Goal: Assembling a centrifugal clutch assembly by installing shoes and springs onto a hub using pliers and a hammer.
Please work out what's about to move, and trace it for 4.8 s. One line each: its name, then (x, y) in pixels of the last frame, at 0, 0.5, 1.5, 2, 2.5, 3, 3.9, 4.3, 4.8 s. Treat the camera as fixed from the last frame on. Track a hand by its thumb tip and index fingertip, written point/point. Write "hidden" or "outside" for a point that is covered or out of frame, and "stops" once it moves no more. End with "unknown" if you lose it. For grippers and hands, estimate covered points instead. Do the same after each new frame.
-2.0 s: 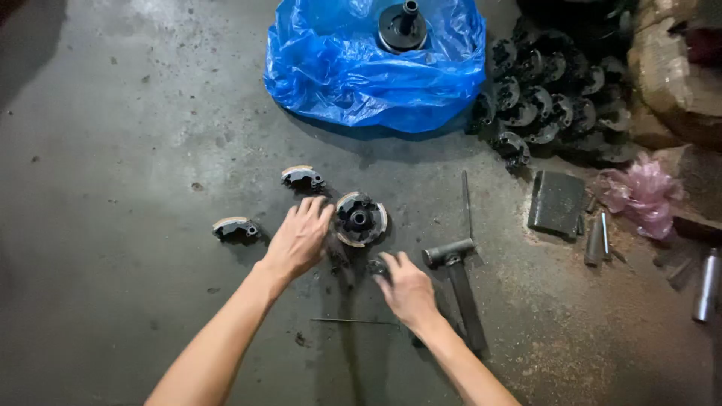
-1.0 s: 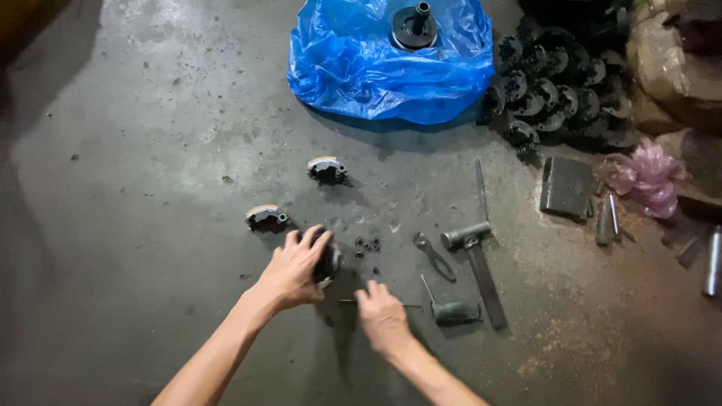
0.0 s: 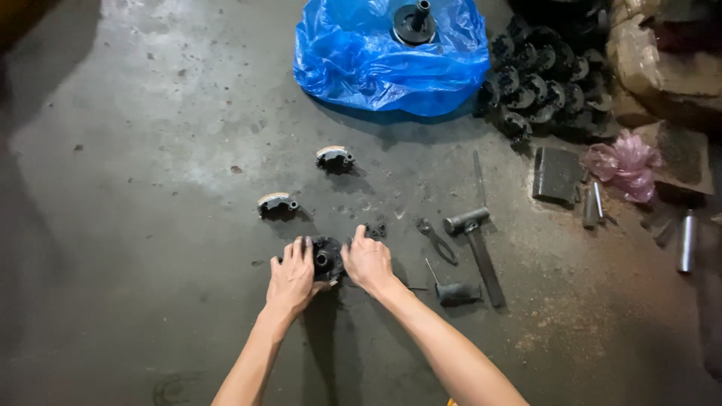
left hand: (325, 287)/(307, 241) (322, 286)/(313, 239) (309, 267)/(313, 237) (307, 273)/(313, 236) (313, 278)/(312, 239) (316, 300)/(308, 244) (324, 285)/(307, 237) stops
right hand: (348, 248)/(364, 235) (396, 243)/(393, 236) (339, 255)/(338, 247) (341, 257)/(343, 246) (343, 252)/(343, 244) (360, 252)/(351, 243) (328, 251)/(343, 230) (393, 226)/(393, 219) (377, 238)/(377, 232)

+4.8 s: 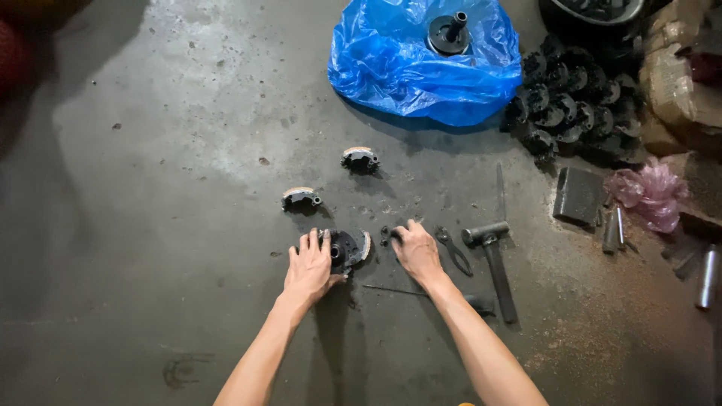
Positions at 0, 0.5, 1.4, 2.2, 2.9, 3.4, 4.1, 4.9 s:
left hand: (339, 281)/(324, 234) (335, 278)/(324, 234) (330, 280)/(325, 234) (341, 287)/(327, 238) (329, 282)/(327, 238) (339, 286)/(327, 237) (320, 268)/(336, 237) (343, 277)/(320, 232)
right hand: (393, 241)/(394, 234) (347, 246)/(350, 239) (351, 250)/(352, 247) (354, 253)/(358, 246) (357, 255)/(349, 242) (364, 244)/(365, 231) (368, 274)/(360, 274) (357, 240)/(371, 222)

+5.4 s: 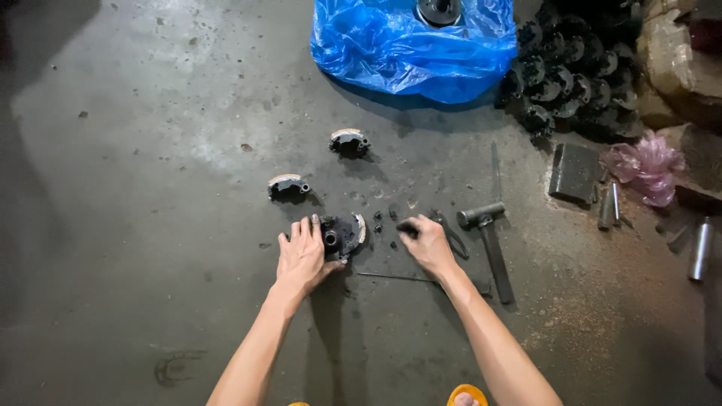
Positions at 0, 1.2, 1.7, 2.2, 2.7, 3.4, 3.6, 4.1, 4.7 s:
metal pliers: (450, 235) (450, 235) (450, 235) (450, 235) (450, 235) (450, 235) (450, 235) (443, 216) (389, 259)
left hand: (341, 269)/(313, 219) (342, 268)/(314, 219) (344, 270)/(313, 219) (341, 269)/(314, 219) (339, 273)/(345, 222) (382, 242)/(389, 228) (360, 239)/(359, 232) (300, 263)/(300, 260) (341, 249)/(339, 247)
right hand: (401, 238)/(400, 228) (346, 233)/(353, 227) (347, 234)/(349, 228) (363, 235)/(355, 208) (408, 233)/(404, 218) (387, 234)/(386, 224) (388, 228)/(390, 216) (430, 217)/(441, 214) (383, 269)/(385, 282)

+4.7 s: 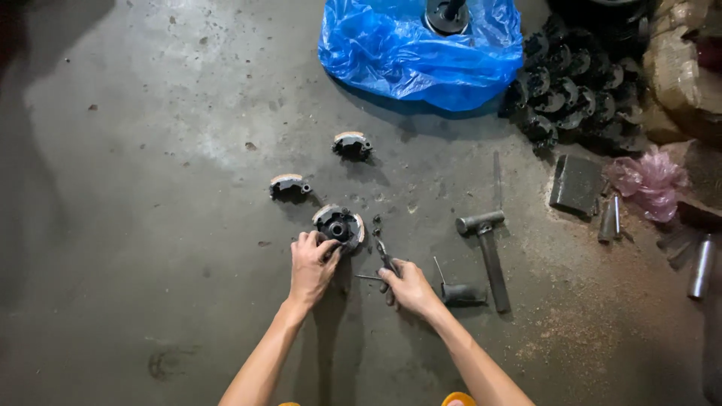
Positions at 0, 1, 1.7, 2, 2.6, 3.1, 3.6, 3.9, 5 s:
metal pliers: (387, 262) (371, 262) (376, 239) (372, 240) (368, 276) (367, 277) (363, 284) (375, 283) (374, 244)
left hand: (340, 249)/(338, 247) (333, 246)/(333, 244) (342, 254)/(343, 249) (349, 261)/(348, 254) (351, 262)/(348, 247) (354, 277)/(355, 265) (352, 284)/(354, 269) (328, 254)/(326, 247) (345, 247)/(344, 246)
right hand: (381, 271)/(382, 284) (367, 266)/(368, 283) (361, 249)/(366, 254) (358, 251)/(363, 251) (373, 276)/(379, 296) (363, 291)/(373, 299) (356, 298)/(374, 313) (366, 288)/(367, 305) (371, 250)/(371, 255)

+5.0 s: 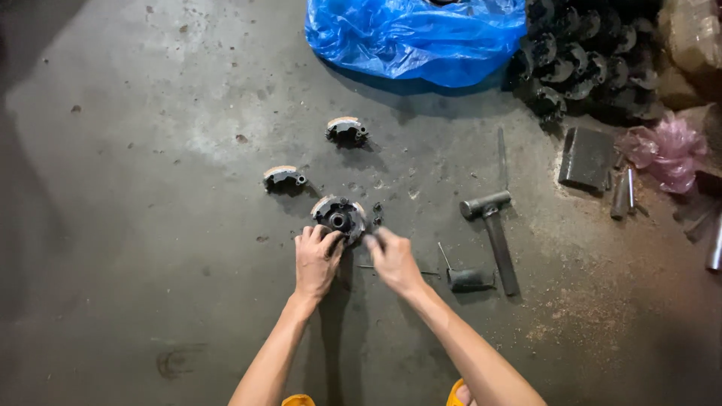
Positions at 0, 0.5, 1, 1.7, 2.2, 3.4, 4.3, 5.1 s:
metal pliers: (373, 235) (383, 219) (379, 229) (365, 259) (367, 259) (371, 243) (370, 253) (433, 215)
left hand: (344, 240)/(342, 238) (341, 236)/(344, 226) (356, 244)/(359, 238) (347, 256)/(348, 242) (355, 260)/(356, 247) (318, 223)/(318, 218) (346, 236)/(345, 234) (375, 203)/(373, 201)
right hand: (371, 241)/(370, 246) (377, 227)/(380, 216) (362, 250)/(370, 242) (370, 266)/(377, 282) (364, 273)/(373, 279) (364, 254)/(360, 262) (371, 240)/(367, 253) (420, 216)/(420, 226)

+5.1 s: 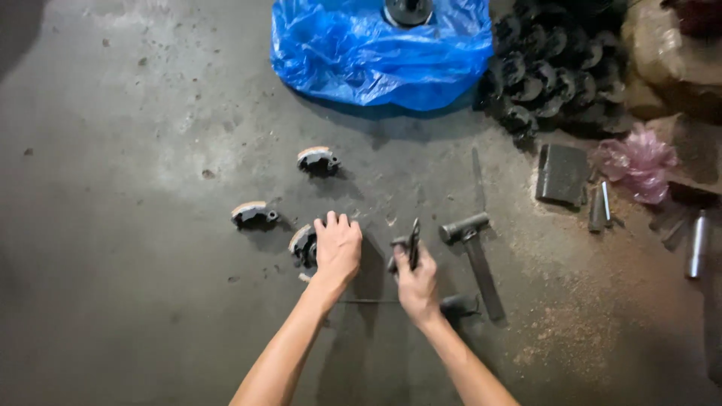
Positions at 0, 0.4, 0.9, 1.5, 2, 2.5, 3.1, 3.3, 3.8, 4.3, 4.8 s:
round clutch hub with shoes: (307, 249) (307, 249) (307, 249) (307, 249) (307, 249) (307, 249) (332, 245) stops
metal pliers: (413, 246) (384, 254) (353, 287) (358, 290) (356, 301) (353, 246) (387, 269) (383, 275) (364, 268) (354, 264) (396, 215)
left hand: (354, 233)/(352, 231) (335, 234)/(338, 226) (332, 272)/(338, 263) (339, 290)/(346, 281) (337, 299)/(345, 287) (296, 302)/(293, 296) (340, 260)/(339, 258) (340, 261)/(337, 261) (340, 261)/(338, 259) (341, 259)/(338, 257) (324, 274)/(313, 229)
right hand: (400, 248)/(400, 258) (382, 265)/(381, 272) (355, 296)/(359, 307) (359, 302)/(369, 313) (355, 315)/(369, 323) (345, 253)/(346, 256) (374, 278)/(366, 288) (377, 277)/(371, 292) (367, 267)/(362, 277) (358, 271)/(359, 284) (378, 311)/(377, 296)

